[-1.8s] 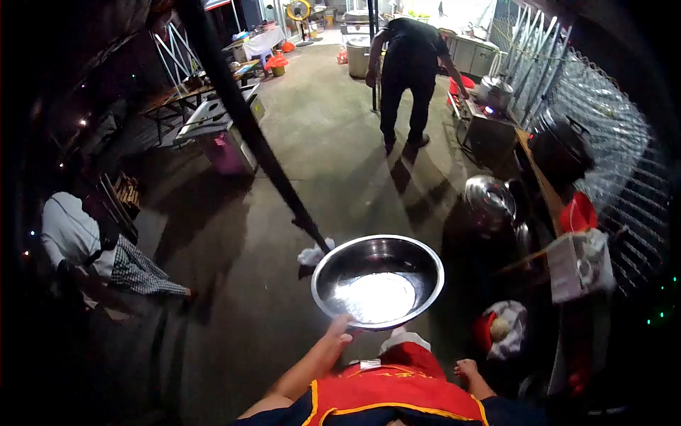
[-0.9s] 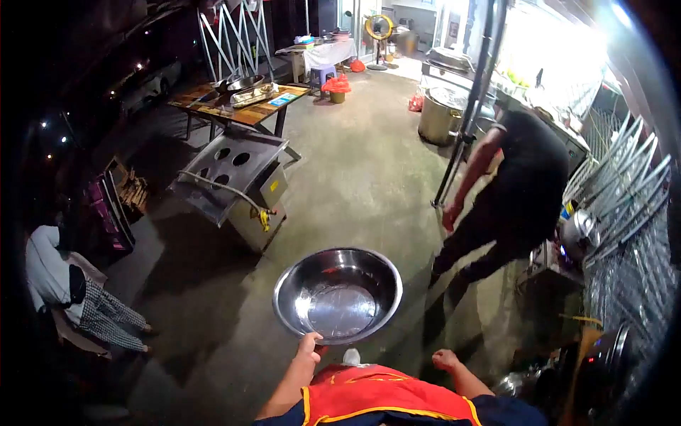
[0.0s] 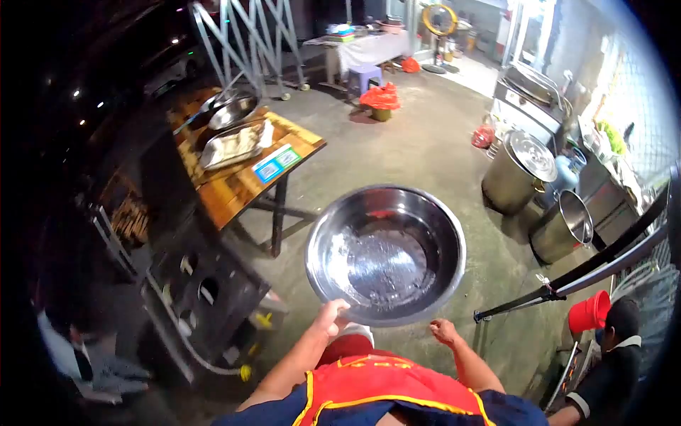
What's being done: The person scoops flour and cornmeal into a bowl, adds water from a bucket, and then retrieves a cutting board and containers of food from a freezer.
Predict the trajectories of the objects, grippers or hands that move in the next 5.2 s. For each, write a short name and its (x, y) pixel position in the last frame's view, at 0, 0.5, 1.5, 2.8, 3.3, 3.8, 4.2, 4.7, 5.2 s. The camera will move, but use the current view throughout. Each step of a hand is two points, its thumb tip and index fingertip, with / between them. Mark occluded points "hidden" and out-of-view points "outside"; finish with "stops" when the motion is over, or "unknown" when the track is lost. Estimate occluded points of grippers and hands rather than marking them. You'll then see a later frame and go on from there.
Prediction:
large stainless steel bowl: (385, 256) (409, 120) (444, 61) (476, 35) (476, 33) (478, 33) (478, 31) (479, 28) (481, 26)
left hand: (346, 306)/(348, 302) (386, 140)/(386, 141) (436, 69)/(435, 70) (469, 38)/(469, 39) (471, 36)/(470, 36) (474, 36)/(474, 36) (475, 33)/(474, 34) (476, 32)/(476, 32) (479, 29)/(479, 29)
right hand: (432, 327)/(432, 327) (467, 281)/(468, 283) (494, 133)/(492, 134) (489, 73)/(490, 74) (487, 59)/(487, 60) (491, 57)/(491, 59) (493, 48)/(493, 49) (498, 58)/(499, 58) (492, 43)/(491, 43)

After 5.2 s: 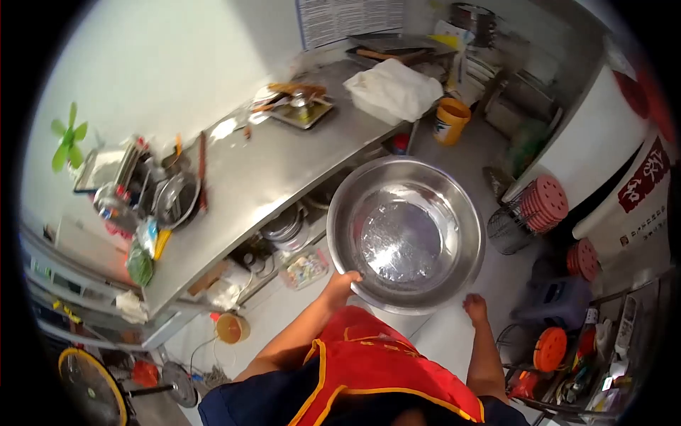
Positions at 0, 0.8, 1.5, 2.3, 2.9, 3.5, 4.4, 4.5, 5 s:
large stainless steel bowl: (405, 234) (485, 114) (466, 68) (437, 48) stops
left hand: (360, 276)/(364, 270) (472, 114)/(471, 115) (469, 67)/(468, 68) (452, 48)/(451, 49) (451, 43)/(450, 45) (464, 32)/(457, 27) (456, 31)/(452, 30) stops
right hand: (467, 302)/(466, 301) (502, 236)/(503, 241) (514, 139)/(515, 141) (515, 95)/(516, 97) (494, 53)/(493, 53) (473, 36)/(472, 35) (459, 39)/(459, 39) (458, 35)/(457, 35) (453, 37)/(452, 38)

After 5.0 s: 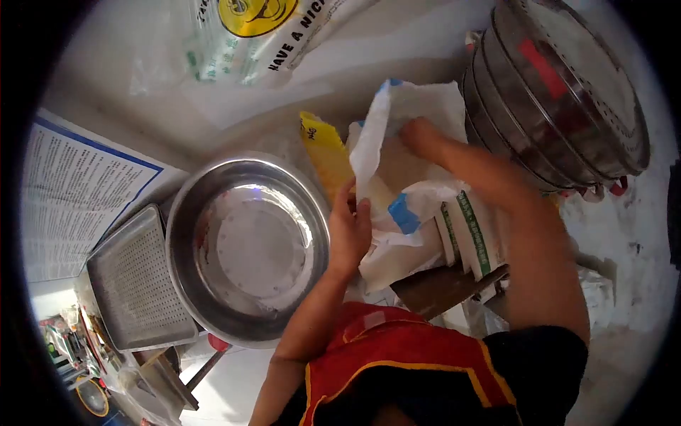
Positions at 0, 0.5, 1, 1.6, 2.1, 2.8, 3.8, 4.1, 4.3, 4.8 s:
white flour sack with blue trim: (410, 170) (410, 168) (407, 169) (403, 169) (407, 165) (423, 162) (419, 156) (419, 183) (406, 176) (413, 166)
metal scoop: (397, 166) (392, 170) (388, 173) (403, 162) (451, 167) (349, 194) (219, 236) (347, 159) (472, 157) (420, 167)
left hand: (367, 202)/(356, 180) (366, 214)/(356, 192) (365, 218)/(355, 194) (374, 218)/(365, 196) (374, 217)/(376, 191) (390, 224)/(375, 198) (393, 237)/(374, 211) (378, 240)/(376, 211) (376, 234)/(365, 204) (370, 239)/(358, 207)
right hand: (414, 140)/(414, 140) (419, 152)/(416, 149) (406, 186)/(410, 180) (432, 189)/(439, 193) (483, 204)/(489, 213) (442, 233)/(455, 242) (295, 233)/(274, 220) (439, 226)/(429, 196) (528, 215)/(525, 191) (399, 146)/(395, 141)

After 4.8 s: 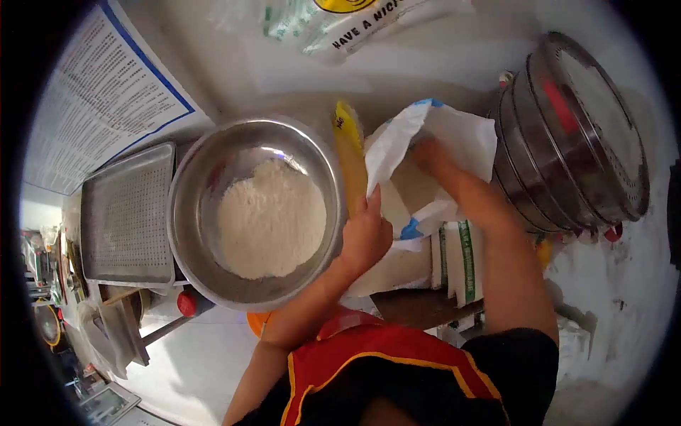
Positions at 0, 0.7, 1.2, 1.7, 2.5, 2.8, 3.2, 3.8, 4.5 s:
white flour sack with blue trim: (428, 176) (405, 153) (424, 164) (466, 198) (462, 230) (464, 232) (470, 242) (472, 244) (468, 247)
metal scoop: (438, 170) (401, 178) (401, 169) (414, 163) (423, 165) (435, 169) (438, 169) (462, 181) (457, 176)
left hand: (379, 221)/(376, 188) (377, 219)/(376, 183) (379, 219)/(378, 183) (384, 218)/(384, 178) (389, 218)/(388, 180) (391, 217)/(386, 176) (398, 216)/(392, 175) stops
right hand: (420, 154)/(417, 149) (404, 191)/(410, 185) (411, 192)/(417, 194) (434, 191)/(437, 196) (450, 193)/(455, 197) (460, 208)/(462, 214) (461, 204)/(466, 205) (480, 228)/(478, 230) (474, 222)/(473, 226)

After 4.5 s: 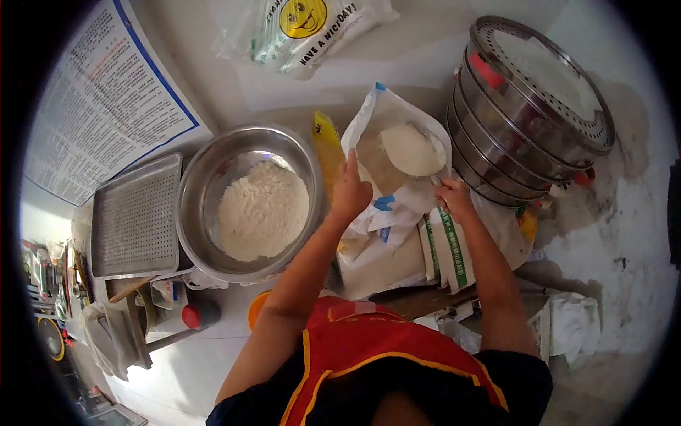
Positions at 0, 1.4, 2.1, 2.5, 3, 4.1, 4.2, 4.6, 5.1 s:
white flour sack with blue trim: (394, 166) (370, 154) (400, 154) stops
metal scoop: (413, 150) (241, 181) (327, 125) (383, 118) (375, 123) (358, 196) (361, 197) (359, 195) (354, 185)
yellow cornmeal bag: (328, 152) (328, 152) (348, 181) (344, 159) (332, 163) (343, 201) (343, 207) (346, 211) (331, 208)
left hand: (363, 184)/(351, 151) (367, 225)/(359, 210) (374, 204)/(357, 186) (378, 182)/(353, 173) (349, 190)/(347, 191) (353, 243)/(351, 245) (354, 251)/(353, 252) (350, 250)/(345, 244) (348, 244)/(348, 238)
right hand: (435, 188)/(436, 192) (296, 183)/(281, 174) (363, 164)/(365, 154) (405, 161)/(408, 152) (403, 163)/(405, 151) (379, 206)/(379, 206) (383, 206)/(383, 206) (381, 203)/(382, 204) (374, 193)/(375, 194)

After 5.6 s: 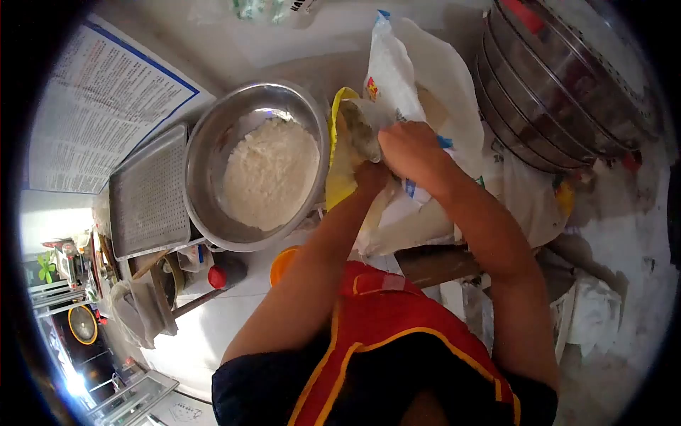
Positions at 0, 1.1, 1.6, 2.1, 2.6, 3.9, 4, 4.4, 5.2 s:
yellow cornmeal bag: (351, 154) (357, 170) (359, 171) (354, 161) (354, 157) (357, 152) (355, 153) (359, 163) (362, 161)
left hand: (385, 167)/(381, 165) (355, 202)/(346, 202) (343, 209)/(345, 209) (342, 201)/(346, 202) (341, 204)/(344, 198) (347, 194)/(351, 190) (350, 200)/(351, 195) (359, 220)/(359, 212) (368, 224)/(366, 214)
right hand: (394, 144)/(395, 146) (362, 168)/(361, 159) (376, 179)/(375, 176) (374, 179)/(374, 177) (376, 168)/(378, 166) (376, 164)/(378, 163) (377, 171)/(379, 169) (374, 186)/(376, 184) (371, 179)/(373, 178)

